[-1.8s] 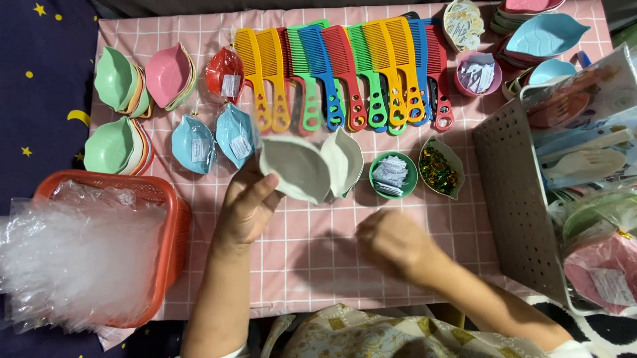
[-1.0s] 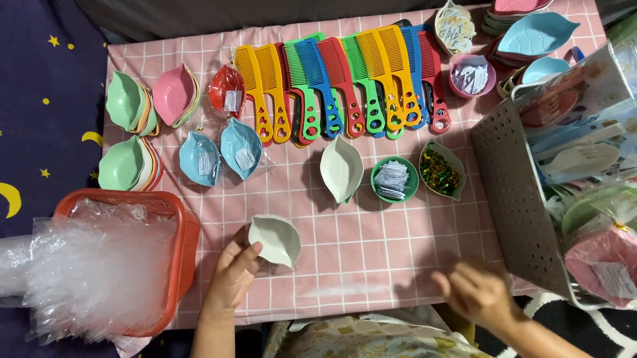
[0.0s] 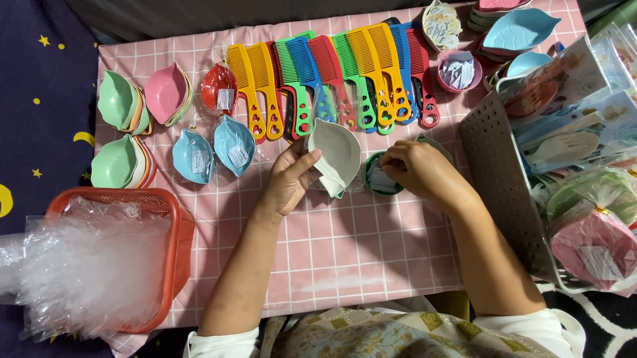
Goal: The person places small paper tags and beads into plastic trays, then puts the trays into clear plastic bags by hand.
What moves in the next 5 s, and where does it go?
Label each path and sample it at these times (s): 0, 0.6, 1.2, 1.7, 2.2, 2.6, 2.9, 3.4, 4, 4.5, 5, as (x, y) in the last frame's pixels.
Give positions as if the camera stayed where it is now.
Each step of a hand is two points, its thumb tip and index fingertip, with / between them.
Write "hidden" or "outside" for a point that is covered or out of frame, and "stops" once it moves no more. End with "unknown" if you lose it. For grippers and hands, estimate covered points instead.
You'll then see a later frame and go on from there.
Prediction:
white leaf-shaped tray in clear plastic bag: (335, 152) (339, 158) (348, 169) (346, 173) (345, 172) (348, 163) (340, 147) (345, 118) (355, 118) (365, 120) (347, 92)
small white paper tag: hidden (393, 153) (369, 115) (363, 140) (349, 143) (347, 174) (345, 158) (355, 126) (362, 127) (375, 133) (357, 109)
left hand: (316, 151)/(319, 134) (323, 157)/(325, 142) (333, 161)/(339, 146) (336, 166)/(343, 153) (332, 162)/(337, 147) (331, 158)/(334, 139) (317, 147)/(322, 126) (326, 86)/(333, 79) (324, 87)/(328, 81) (338, 105)/(329, 80) (308, 83)/(305, 74)
right hand: (386, 170)/(388, 169) (405, 154)/(400, 143) (379, 104)/(369, 94) (366, 128)/(356, 125) (357, 137)/(342, 127) (359, 132)/(352, 131) (379, 90)/(380, 56) (395, 71)/(382, 75) (394, 67)/(388, 67) (413, 60)/(409, 63) (386, 119)/(382, 92)

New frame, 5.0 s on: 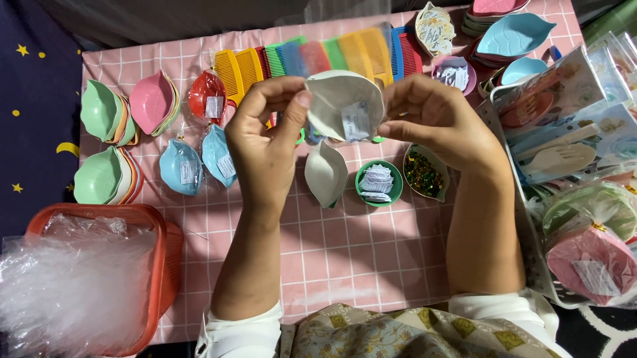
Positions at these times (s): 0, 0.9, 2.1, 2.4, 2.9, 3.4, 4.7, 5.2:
white leaf-shaped tray in clear plastic bag: (344, 104) (341, 106) (352, 121) (339, 131) (339, 139) (350, 138) (361, 164) (360, 163)
small white paper tag: (355, 121) (337, 135) (342, 150) (333, 156) (329, 165) (342, 156) (350, 182) (351, 177)
left hand: (305, 97)/(301, 87) (312, 97)/(307, 83) (333, 110)/(337, 78) (318, 99)/(322, 87) (306, 97)/(311, 90) (327, 106)/(329, 102) (339, 116)/(341, 107) (344, 126)/(341, 108)
right hand: (385, 130)/(380, 102) (367, 127)/(375, 120) (395, 89)/(394, 91) (386, 94)/(375, 101) (391, 93)/(381, 95) (398, 101)/(393, 80) (363, 117)/(366, 90) (362, 119)/(369, 92)

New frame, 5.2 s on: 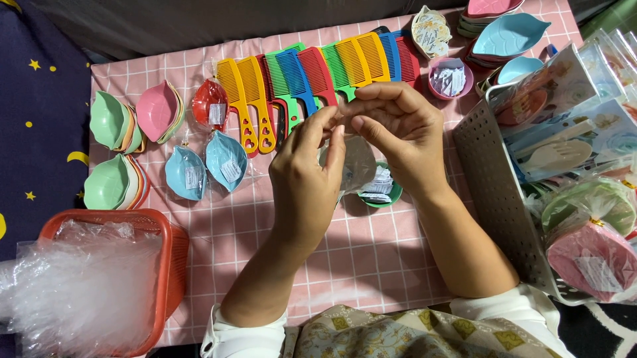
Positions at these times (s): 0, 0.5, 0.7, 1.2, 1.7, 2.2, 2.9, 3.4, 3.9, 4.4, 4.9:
white leaf-shaped tray in clear plastic bag: (353, 165) (351, 156) (346, 145) (349, 163) (355, 159) (351, 157) (358, 154) (352, 154) (351, 155) (347, 161) (335, 162)
small white paper tag: (345, 179) (342, 167) (341, 170) (340, 176) hidden hidden hidden hidden hidden hidden hidden
left hand: (337, 129)/(334, 112) (334, 126)/(336, 114) (330, 122)/(334, 119) (325, 117)/(325, 120) (342, 126)/(340, 118) (334, 120)/(335, 120) (349, 132)/(345, 117) (340, 128)/(339, 128) (339, 124)/(341, 123) (336, 126)/(339, 125) (338, 127)/(347, 116)
right hand: (354, 122)/(360, 96) (355, 122)/(363, 86) (354, 122)/(364, 74) (335, 125)/(330, 117) (352, 115)/(338, 114) (346, 122)/(343, 115) (357, 118)/(348, 119) (357, 124)/(357, 119) (354, 123)/(345, 127) (348, 126)/(351, 120) (344, 123)/(351, 114)

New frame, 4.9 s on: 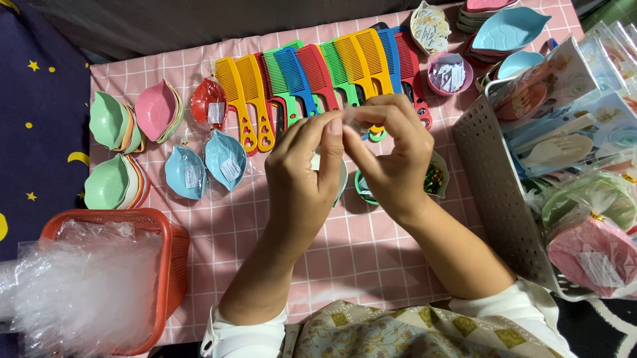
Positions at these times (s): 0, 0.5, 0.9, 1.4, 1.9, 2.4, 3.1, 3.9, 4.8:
white leaf-shaped tray in clear plastic bag: (333, 159) (337, 174) (341, 158) (338, 155) (342, 157) (345, 158) (352, 162) (351, 165) (303, 173)
small white paper tag: hidden hidden hidden (332, 176) (335, 180) (336, 181) (340, 183) (337, 185) (287, 190)
gold twist tie: hidden hidden hidden hidden hidden (432, 155) (437, 150) (432, 149) (344, 133)
left hand: (335, 124)/(344, 113) (359, 136)/(377, 122) (338, 116)/(348, 113) (319, 94)/(337, 105) (334, 101)/(351, 112) (342, 100)/(357, 116) (358, 104)/(373, 121) (367, 110)/(379, 127) (323, 128)/(336, 139)
right hand: (342, 120)/(349, 111) (360, 120)/(367, 114) (392, 85)/(387, 88) (431, 157)/(426, 154) (432, 164)/(428, 162) (441, 155)/(436, 157) (449, 152)/(440, 147) (441, 154)/(440, 150) (359, 112)/(341, 123)

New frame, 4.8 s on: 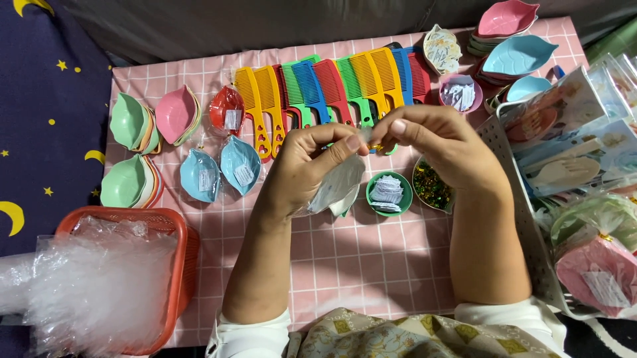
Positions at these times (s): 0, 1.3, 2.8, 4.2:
white leaf-shaped tray in clear plastic bag: (336, 182) (356, 169) (349, 167) (372, 173)
small white paper tag: (320, 197) (352, 181) hidden hidden
gold twist tie: (375, 146) (366, 156) (372, 140) (381, 147)
left hand: (359, 140)/(369, 151) (367, 133)/(373, 137) (367, 141)/(370, 131) (371, 145)/(383, 145)
right hand: (392, 127)/(373, 137) (382, 162)/(384, 157) (372, 145)/(373, 143) (387, 146)/(382, 146)

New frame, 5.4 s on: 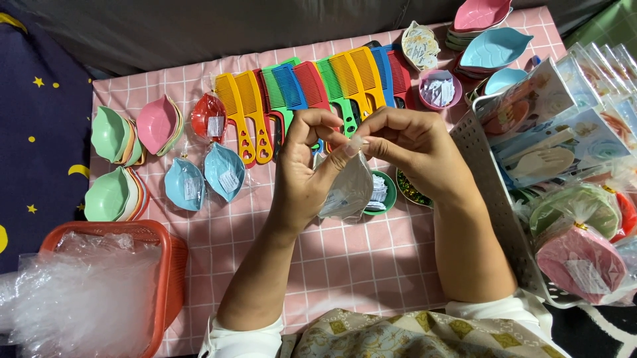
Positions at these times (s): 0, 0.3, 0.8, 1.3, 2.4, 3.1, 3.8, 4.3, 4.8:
white leaf-shaped tray in clear plastic bag: (347, 187) (346, 186) (355, 182) (350, 182) (356, 175) (352, 172) (358, 175) (362, 174) (343, 162)
small white paper tag: (333, 202) (333, 202) (342, 198) (340, 199) hidden hidden hidden hidden (340, 181)
gold twist tie: (358, 146) (357, 143) (354, 139) (351, 142) (368, 148) (367, 145) (364, 140) (360, 136) (336, 124)
left hand: (356, 143)/(339, 124) (355, 139)/(339, 124) (349, 135)/(348, 127) (344, 135)/(338, 128) (367, 156)/(346, 139) (370, 160)/(339, 133) (366, 154)/(359, 134) (361, 147)/(364, 141) (329, 131)/(334, 125)
right hand: (356, 146)/(355, 139) (352, 144)/(348, 140) (353, 144)/(345, 136) (365, 133)/(355, 121) (376, 136)/(375, 133) (374, 128)/(367, 122) (373, 135)/(377, 136) (369, 126)/(370, 126) (341, 162)/(336, 141)

